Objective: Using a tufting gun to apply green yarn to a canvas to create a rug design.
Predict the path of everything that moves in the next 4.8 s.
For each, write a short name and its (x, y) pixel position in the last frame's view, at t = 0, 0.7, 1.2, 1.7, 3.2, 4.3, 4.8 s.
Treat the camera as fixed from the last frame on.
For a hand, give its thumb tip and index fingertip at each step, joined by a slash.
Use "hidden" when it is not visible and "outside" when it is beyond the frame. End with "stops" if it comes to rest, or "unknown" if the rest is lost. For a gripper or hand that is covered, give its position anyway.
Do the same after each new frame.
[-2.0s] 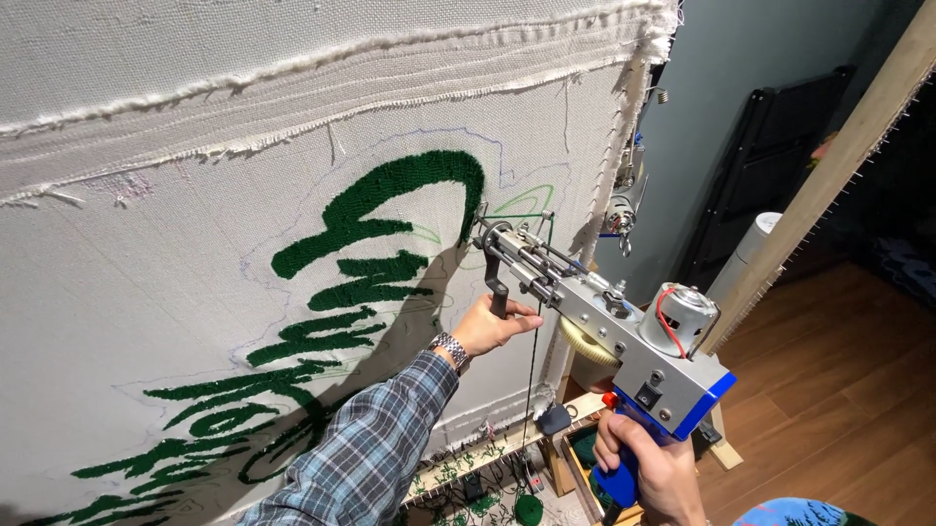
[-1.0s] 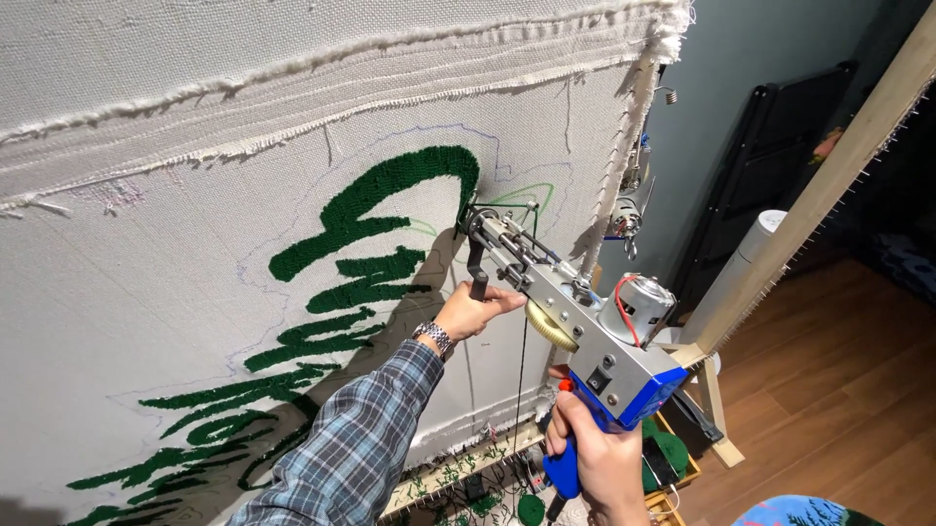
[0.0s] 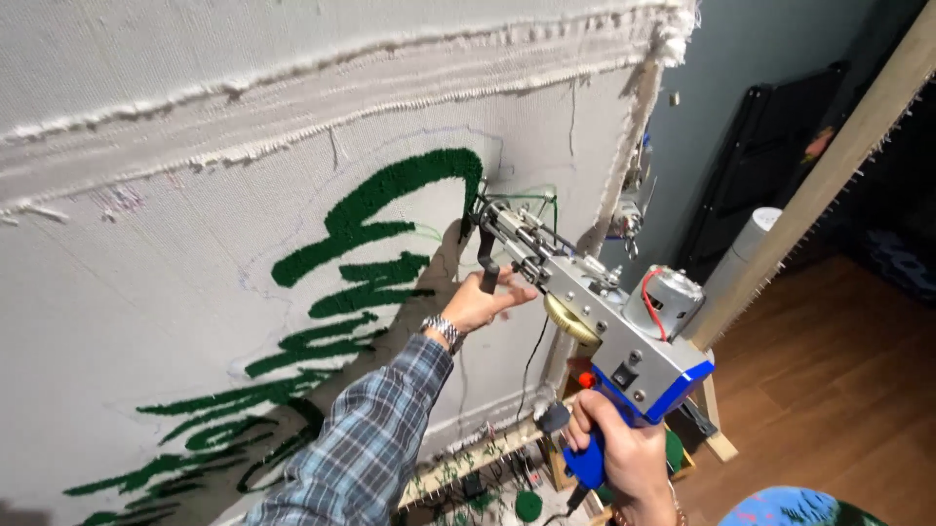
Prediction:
silver and blue tufting gun: (603, 321) (673, 352) (644, 366) (527, 345) (432, 355) (425, 368) (424, 380)
left hand: (532, 291)/(511, 269) (574, 319)/(578, 307) (559, 344)/(562, 338) (437, 358)/(438, 359) (368, 383)/(369, 396) (360, 395)/(366, 410) (357, 402)/(361, 413)
right hand: (582, 387)/(592, 426) (667, 435)/(676, 478) (656, 451)/(652, 437) (613, 381)/(579, 359) (468, 257)/(472, 217) (484, 237)/(487, 240) (478, 237)/(480, 230)

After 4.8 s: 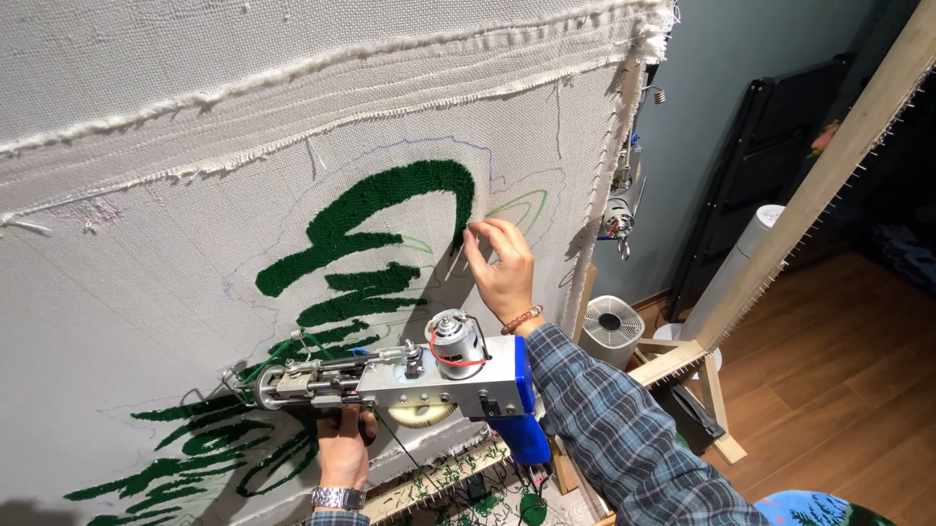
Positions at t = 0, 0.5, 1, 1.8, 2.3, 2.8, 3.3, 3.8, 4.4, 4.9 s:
left hand: (355, 401)/(359, 412) (359, 408)/(363, 417) (365, 410)/(364, 418) (363, 408)/(362, 426) (365, 413)/(367, 427) (364, 415)/(364, 418) (361, 412)/(363, 423) (369, 410)/(371, 420) (378, 411)/(376, 424) (371, 406)/(370, 422)
right hand: (467, 234)/(469, 227) (469, 236)/(471, 238) (464, 229)/(465, 229) (470, 252)/(472, 237) (466, 261)/(468, 257) (469, 273)/(470, 248) (455, 277)/(453, 254) (451, 282)/(455, 243) (452, 276)/(458, 243) (446, 280)/(461, 231)

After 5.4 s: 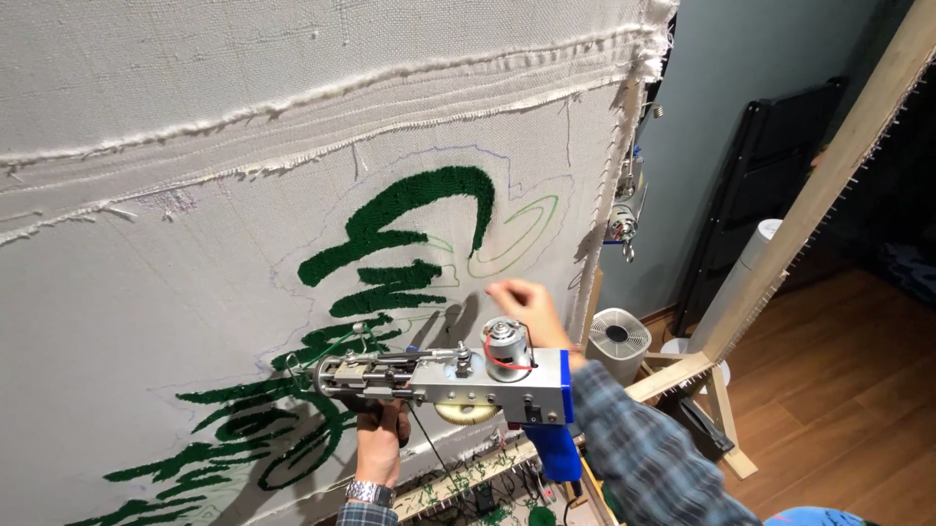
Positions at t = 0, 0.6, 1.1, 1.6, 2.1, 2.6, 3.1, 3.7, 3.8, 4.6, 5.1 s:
silver and blue tufting gun: (467, 380) (530, 357) (609, 378) (612, 389) (600, 376) (591, 367) (589, 361) (559, 339) (547, 335) (537, 333) (541, 329)
left hand: (394, 401)/(387, 420) (446, 369)/(455, 378) (515, 374)/(525, 355) (538, 370)/(544, 373) (526, 351)/(526, 345) (517, 337)/(523, 342) (516, 332)/(524, 340) (499, 311)/(505, 322) (490, 312)/(498, 323) (468, 302)/(464, 315) (463, 304)/(459, 316)
right hand: (491, 289)/(483, 292) (568, 420)/(566, 418) (622, 444)/(627, 445) (621, 452)/(633, 471) (605, 442)/(617, 430) (599, 432)/(616, 414) (596, 425)/(631, 406) (569, 404)/(591, 366) (564, 398)/(576, 368) (568, 395)/(581, 402) (550, 397)/(573, 375)

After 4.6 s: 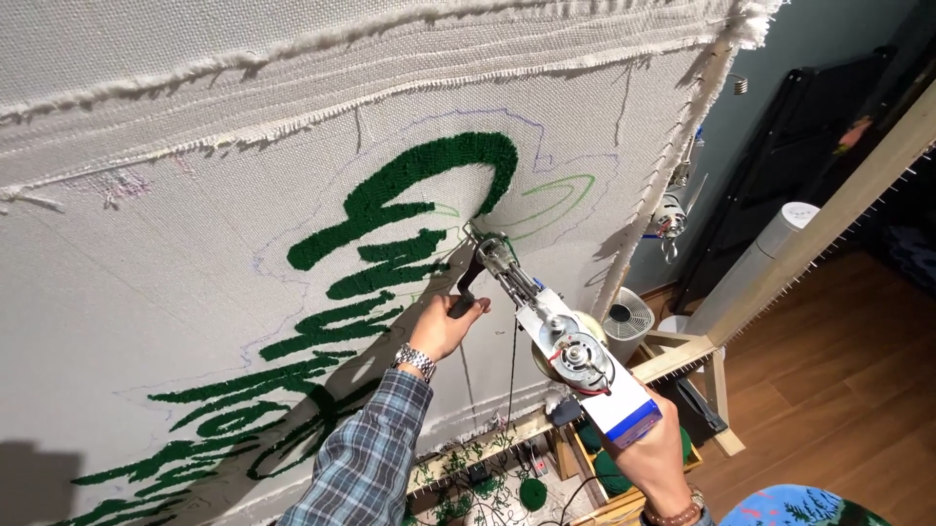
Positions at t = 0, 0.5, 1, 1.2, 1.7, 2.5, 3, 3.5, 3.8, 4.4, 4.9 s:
silver and blue tufting gun: (565, 343) (569, 340) (568, 341) (570, 340) (573, 338) (566, 337) (577, 335) (620, 366) (658, 394) (712, 399) (695, 386)
left hand: (485, 302)/(478, 314) (480, 304)/(473, 317) (476, 298)/(445, 319) (477, 296)/(447, 320) (473, 292)/(447, 313) (456, 286)/(433, 299) (463, 281)/(445, 273) (531, 330)/(515, 290) (571, 349)/(575, 359) (541, 344)/(537, 282) (490, 249)/(480, 223)
right hand: (599, 418)/(616, 429) (579, 421)/(604, 394) (565, 415)/(585, 383) (562, 415)/(593, 393) (555, 406)/(595, 398) (534, 401)/(527, 400) (547, 398)/(536, 392) (607, 441)/(612, 443) (656, 472)/(657, 475) (698, 470)/(708, 506) (685, 463)/(691, 478)

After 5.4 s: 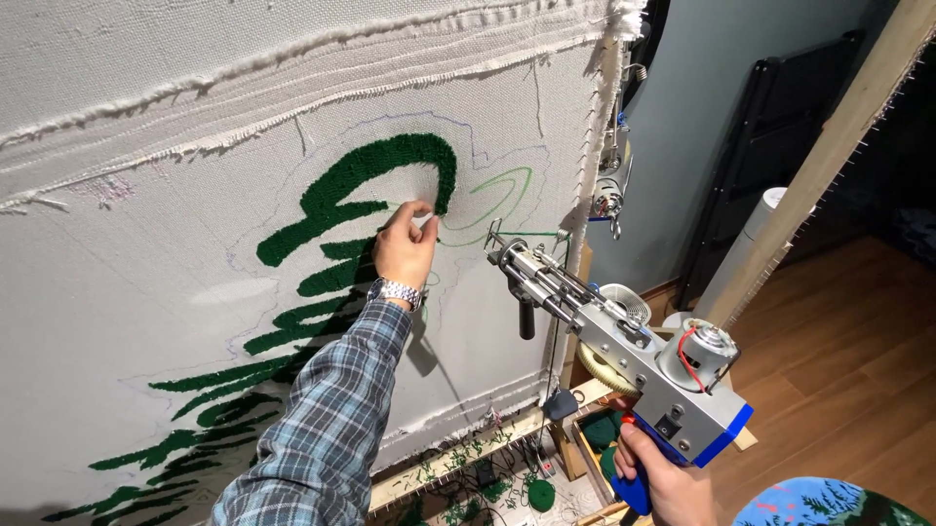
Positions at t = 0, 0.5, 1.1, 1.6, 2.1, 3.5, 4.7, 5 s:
silver and blue tufting gun: (629, 351) (612, 362) (604, 366) (583, 358) (573, 350) (526, 317) (566, 330) (589, 341)
left hand: (433, 221)/(430, 215) (430, 224)/(430, 217) (468, 294)/(472, 281) (519, 341)/(517, 333) (510, 337)/(509, 330) (448, 275)/(450, 305) (501, 303)/(487, 297) (523, 313)/(527, 323)
right hand: (624, 423)/(619, 415) (611, 431)/(617, 428) (601, 434)/(604, 432) (573, 428)/(583, 433) (563, 420)/(573, 432) (498, 368)/(492, 351) (548, 395)/(560, 395) (576, 412)/(582, 416)

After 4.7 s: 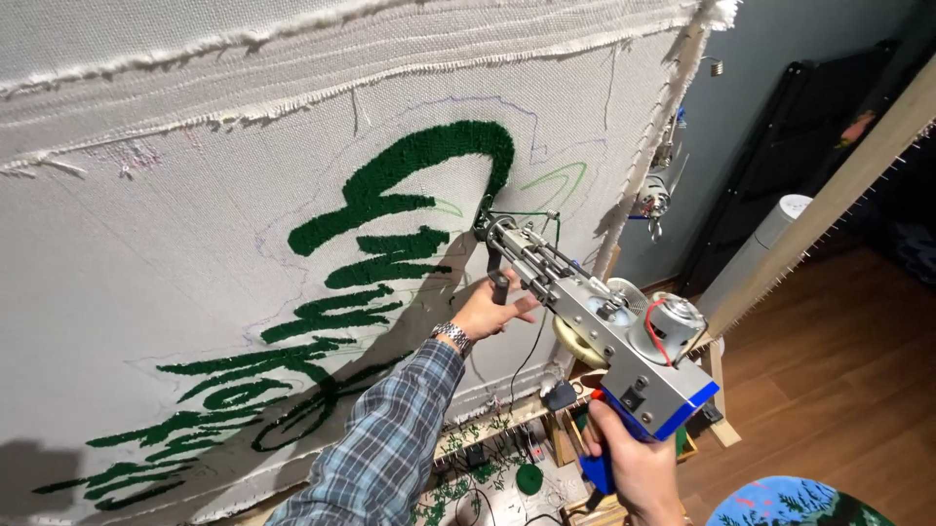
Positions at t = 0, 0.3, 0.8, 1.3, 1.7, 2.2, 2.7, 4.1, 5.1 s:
silver and blue tufting gun: (608, 335) (634, 348) (656, 348) (661, 356) (654, 353) (626, 352) (601, 336) (632, 350) (586, 326)
left hand: (537, 300)/(518, 291) (560, 312)/(562, 322) (535, 284)/(544, 278) (502, 249)/(508, 255) (554, 329)/(542, 288) (555, 317)/(527, 325) (537, 307)/(518, 310) (564, 309)/(550, 317) (528, 296)/(522, 308)
right hand: (591, 402)/(603, 404) (623, 424)/(629, 427) (641, 427)/(644, 445) (648, 435)/(650, 443) (644, 438)/(652, 432) (622, 433)/(627, 429) (598, 417)/(607, 406) (630, 431)/(635, 430) (586, 405)/(597, 374)

